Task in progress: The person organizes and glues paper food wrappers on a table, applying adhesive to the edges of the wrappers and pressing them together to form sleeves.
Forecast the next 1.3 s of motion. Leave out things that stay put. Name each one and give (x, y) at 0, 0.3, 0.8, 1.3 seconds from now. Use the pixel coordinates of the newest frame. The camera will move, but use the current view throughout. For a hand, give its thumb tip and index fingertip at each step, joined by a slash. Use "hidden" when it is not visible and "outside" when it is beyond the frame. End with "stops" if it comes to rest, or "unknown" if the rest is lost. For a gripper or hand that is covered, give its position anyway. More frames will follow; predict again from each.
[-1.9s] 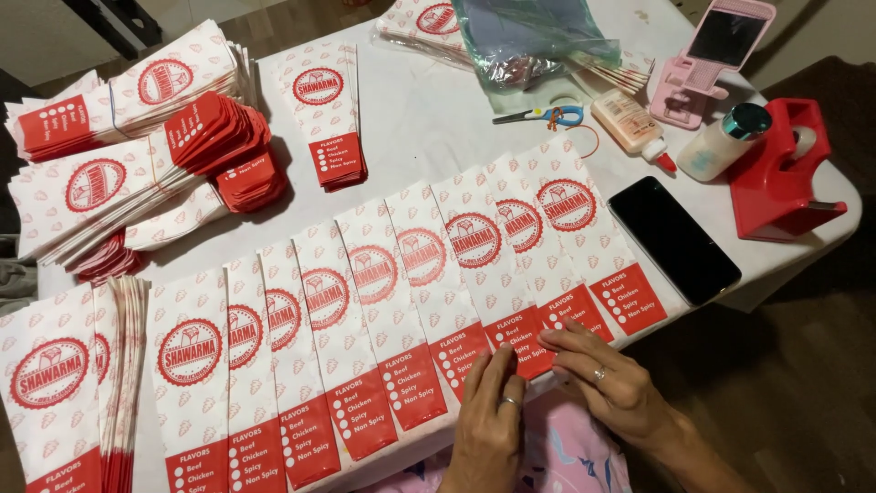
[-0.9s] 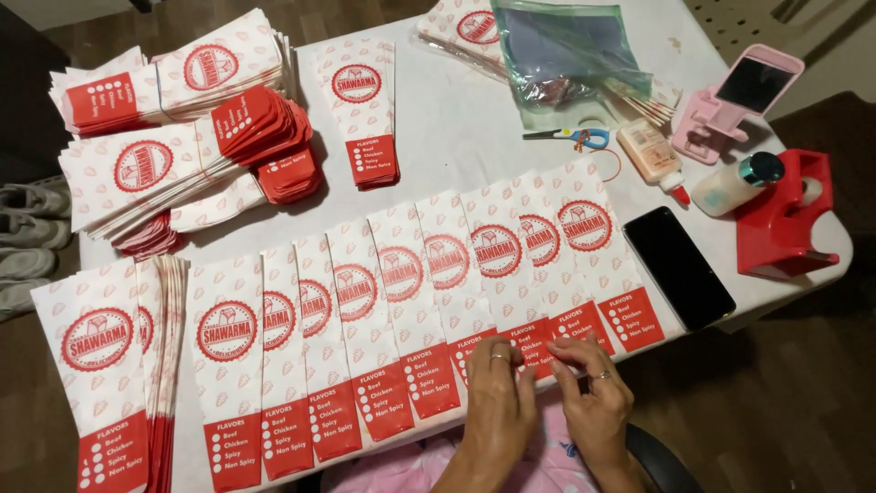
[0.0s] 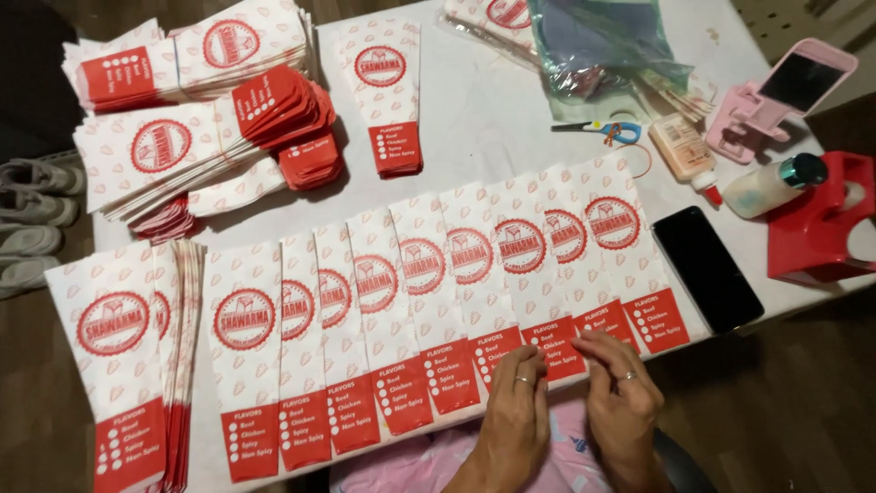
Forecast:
right hand: (591, 349)/(576, 339) (581, 352)/(567, 339) (606, 352)/(587, 342) (610, 388)/(586, 378)

